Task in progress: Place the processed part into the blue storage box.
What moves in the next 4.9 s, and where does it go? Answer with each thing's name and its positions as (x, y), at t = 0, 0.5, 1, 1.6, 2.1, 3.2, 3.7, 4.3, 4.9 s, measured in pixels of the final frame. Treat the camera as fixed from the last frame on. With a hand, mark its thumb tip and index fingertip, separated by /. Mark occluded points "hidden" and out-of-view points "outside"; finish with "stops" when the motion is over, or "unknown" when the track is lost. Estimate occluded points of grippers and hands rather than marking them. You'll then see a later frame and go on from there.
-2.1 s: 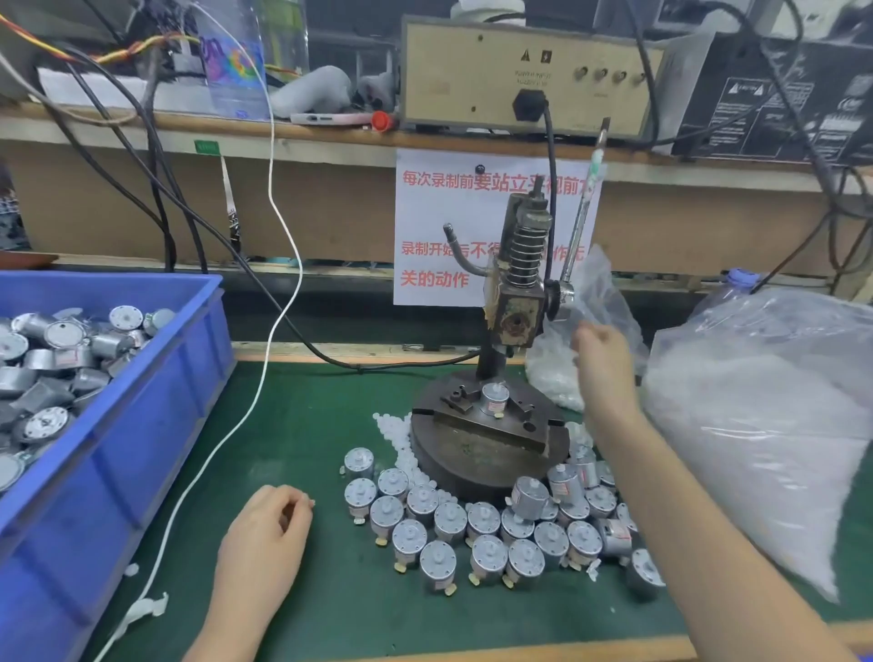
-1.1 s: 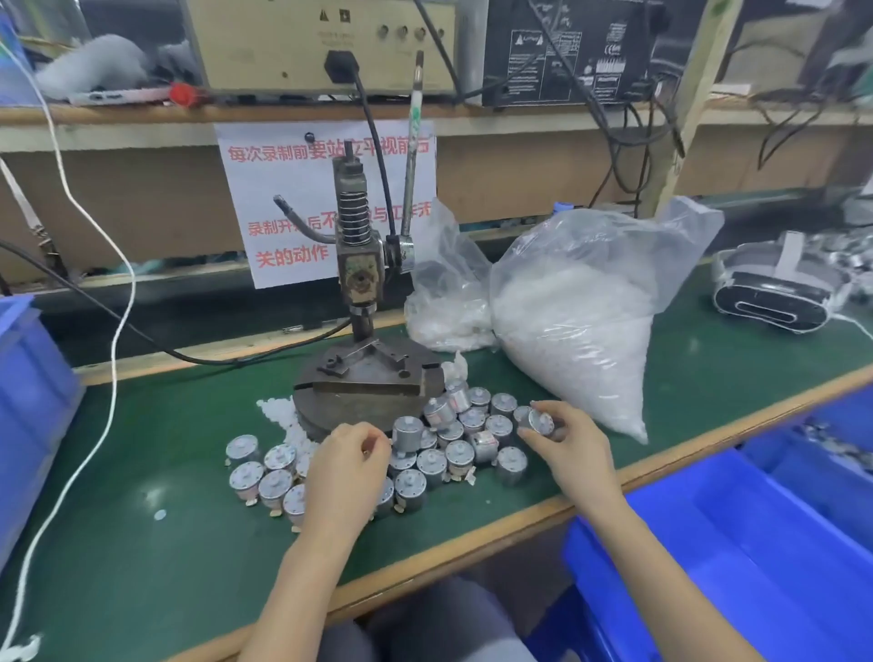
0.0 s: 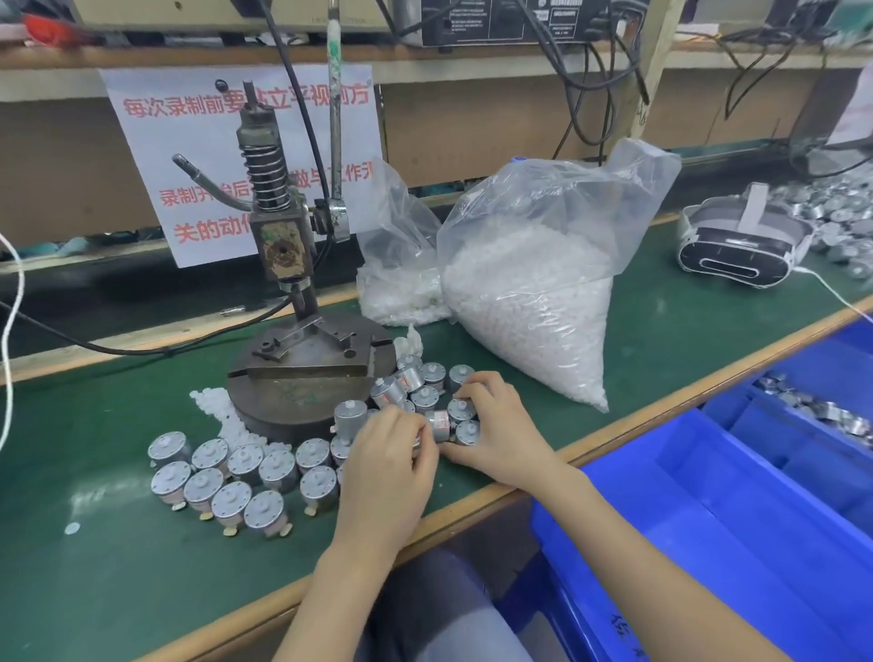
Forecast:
handful of silver motors: (462, 420) (472, 419) (539, 412) (664, 514) (619, 548) hidden hidden hidden (630, 558)
handful of silver motors: (431, 382) (431, 382) (431, 382) (431, 382) (431, 382) (427, 387) (426, 389) (427, 392) (491, 397)
left hand: (419, 430)/(419, 441) (444, 439)/(446, 417) (436, 452)/(446, 416) (487, 434)/(494, 406) (494, 425)/(487, 395) (412, 442)/(418, 415) (416, 443)/(422, 431) (413, 446)/(421, 430) (410, 447)/(418, 431)
right hand: (437, 444)/(453, 397) (454, 429)/(455, 395) (508, 423)/(515, 392) (639, 503)/(637, 495) (608, 558)/(615, 552) (420, 451)/(425, 364) (414, 400)/(415, 356) (409, 392)/(428, 357) (469, 350)/(474, 364)

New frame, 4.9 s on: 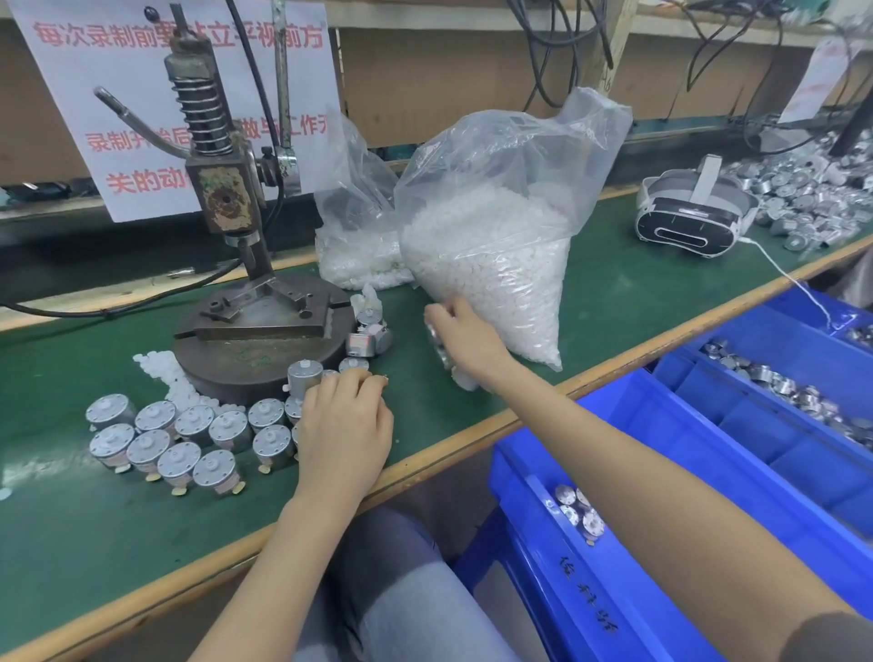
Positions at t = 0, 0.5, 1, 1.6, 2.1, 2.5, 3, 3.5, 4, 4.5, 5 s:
handful of silver motors: (450, 359) (627, 489) (594, 525) (590, 521) hidden hidden hidden hidden hidden hidden hidden
handful of silver motors: hidden hidden hidden hidden (360, 383) (360, 383) (358, 380) (349, 376) (358, 369) (421, 334) (437, 345)
left hand: (367, 406)/(376, 390) (369, 411)/(377, 393) (374, 405)/(379, 391) (373, 407)/(380, 392) (355, 397)/(364, 381) (319, 382)/(311, 352) (341, 409)/(334, 380) (329, 409)/(334, 384) (334, 391)/(334, 377) (373, 412)/(378, 387) (363, 435)/(371, 416)
right hand: (427, 310)/(432, 325) (625, 454)/(623, 478) (580, 525)/(589, 522) (574, 529)/(580, 508) (414, 395)/(416, 358) (335, 422)/(341, 328) (345, 390)/(352, 343) (349, 373)/(357, 368) (334, 374)/(361, 363) (402, 315)/(412, 338) (428, 313)/(431, 337)

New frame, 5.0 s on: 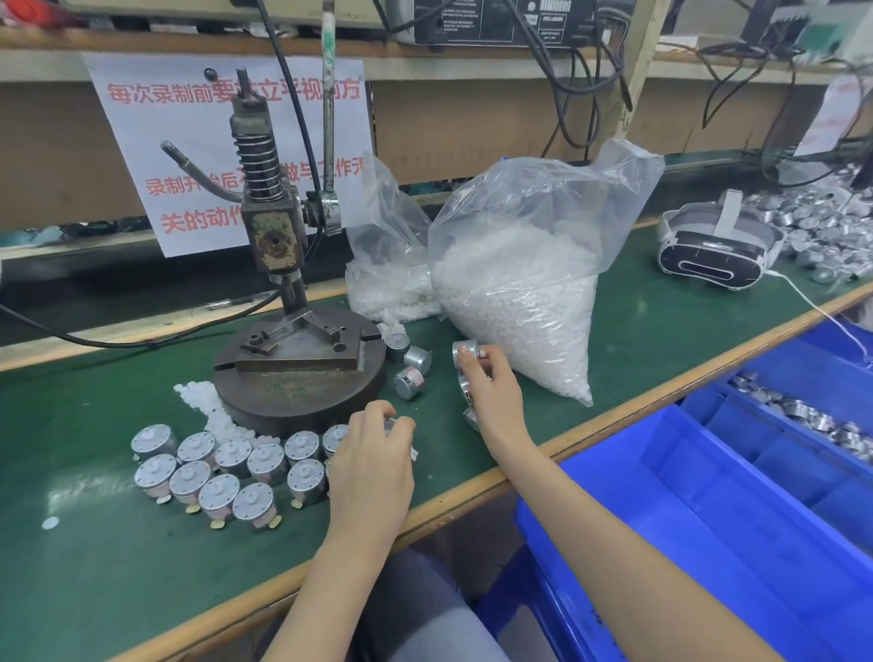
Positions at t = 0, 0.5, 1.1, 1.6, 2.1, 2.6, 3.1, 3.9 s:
handful of silver motors: (468, 378) (545, 405) (638, 542) hidden hidden hidden hidden hidden
left hand: (395, 469)/(403, 449) (393, 468)/(407, 443) (400, 451)/(408, 446) (411, 439)/(411, 446) (412, 436)/(409, 446) (409, 435)/(407, 449) (418, 462)/(407, 449) (408, 454)/(406, 444)
right hand: (460, 347)/(461, 370) (537, 360)/(537, 382) (617, 494)/(636, 521) (563, 481)/(567, 500) (559, 501)/(565, 490) (563, 484)/(563, 493) (468, 390)/(462, 373) (392, 379)/(396, 357)

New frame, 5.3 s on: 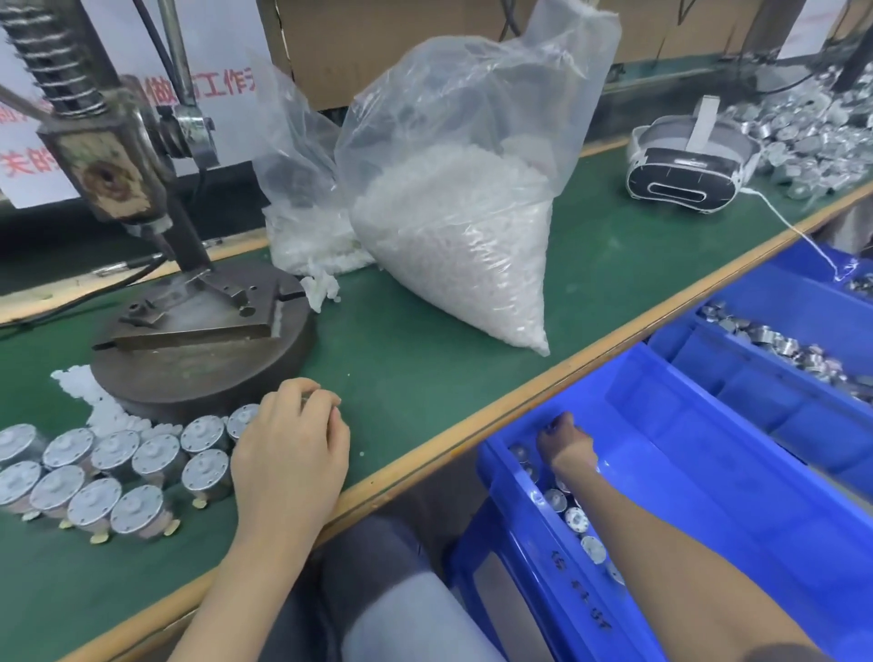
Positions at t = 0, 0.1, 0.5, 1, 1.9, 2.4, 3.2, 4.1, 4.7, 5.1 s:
handful of silver motors: (552, 429) (551, 431) (535, 441) hidden hidden hidden hidden hidden hidden hidden
handful of silver motors: hidden hidden hidden (304, 421) (257, 443) (277, 430) (589, 365) (551, 456) hidden hidden
left hand: (324, 425)/(328, 420) (323, 421)/(327, 417) (322, 419)/(327, 417) (272, 401)/(295, 395) (200, 445)/(211, 426) (200, 446)/(212, 432) (235, 458)/(227, 428) (240, 465)/(232, 429) (46, 448)/(105, 407) (9, 456)/outside
right hand: (551, 432)/(557, 430) (553, 434)/(561, 429) (526, 439)/(550, 437) (540, 421)/(544, 439) (222, 468)/(231, 411) (243, 440)/(250, 404) (570, 357)/(572, 340) (530, 458)/(548, 456) (504, 401)/(498, 412) (133, 542)/(130, 428)

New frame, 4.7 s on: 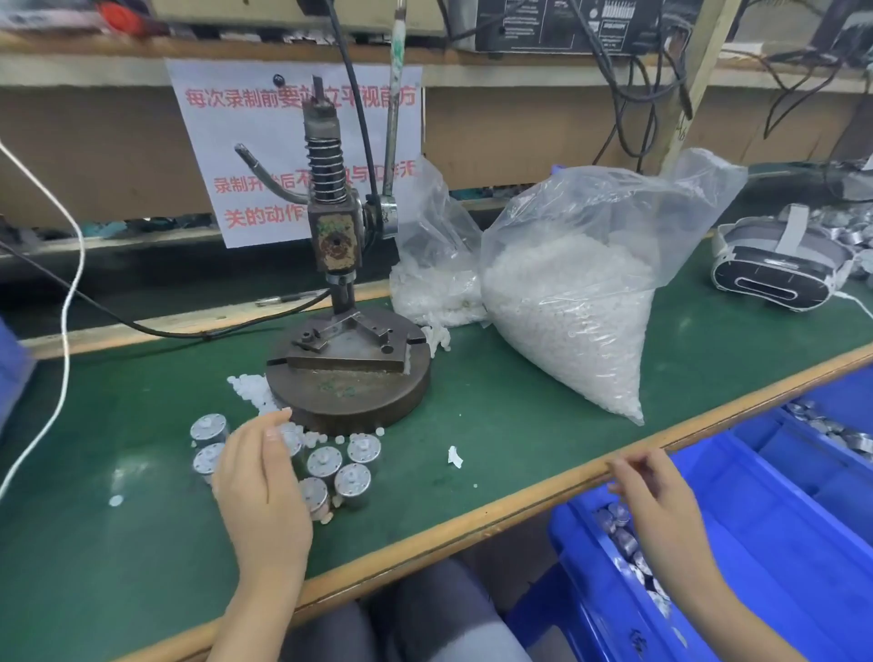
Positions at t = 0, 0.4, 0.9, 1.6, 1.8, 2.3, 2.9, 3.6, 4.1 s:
handful of silver motors: (346, 465) (346, 465) (315, 482) (313, 489) (315, 483) (535, 375) (633, 536) (637, 538) (620, 565)
handful of silver motors: hidden hidden hidden hidden hidden (281, 454) (281, 454) (281, 454) (298, 473)
handful of silver motors: (209, 445) (209, 445) (238, 434) (244, 438) (245, 438) (239, 429) (241, 429) (245, 429) (256, 448)
left hand: (267, 433)/(297, 410) (211, 438)/(200, 414) (271, 439)/(258, 410) (293, 449)/(278, 423) (294, 447)/(280, 422) (300, 456)/(283, 427) (304, 462)/(281, 426) (296, 459)/(283, 430) (297, 449)/(276, 418)
right hand: (607, 459)/(603, 468) (298, 525)/(303, 430) (282, 506)/(316, 455) (297, 538)/(324, 492) (295, 514)/(324, 476) (508, 364)/(513, 358) (614, 530)/(633, 550) (639, 537)/(642, 516) (456, 490)/(448, 468)

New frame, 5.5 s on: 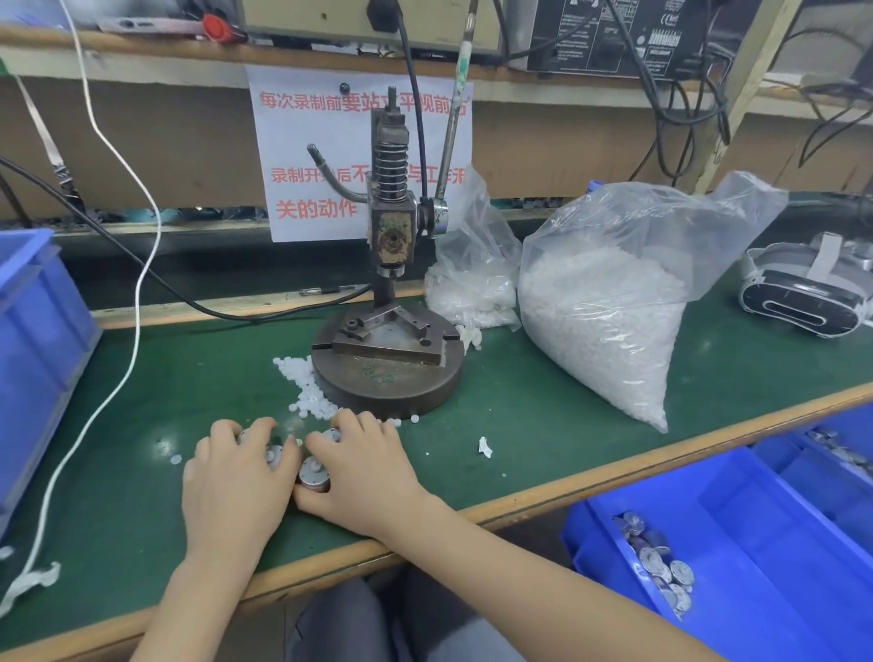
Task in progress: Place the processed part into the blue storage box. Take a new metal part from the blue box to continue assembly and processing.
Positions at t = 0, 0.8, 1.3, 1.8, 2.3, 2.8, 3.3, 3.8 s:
handful of silver motors: (316, 467) (328, 446) (396, 389) (744, 432) (732, 566) (703, 615) hidden hidden
handful of silver motors: (273, 455) (259, 454) (328, 417) (680, 430) (696, 560) (672, 597) hidden hidden
left hand: (285, 447)/(266, 433) (270, 450)/(275, 440) (344, 411)/(355, 400) (709, 432)/(696, 431) (704, 566)/(700, 580) outside/(679, 625) (713, 522)/(699, 519) (297, 312)/(299, 342)
right hand: (292, 499)/(320, 468) (292, 461)/(321, 436) (358, 396)/(380, 383) (695, 420)/(714, 426) (697, 547)/(714, 568) (678, 596)/(697, 610) (708, 506)/(708, 494) (304, 356)/(291, 354)

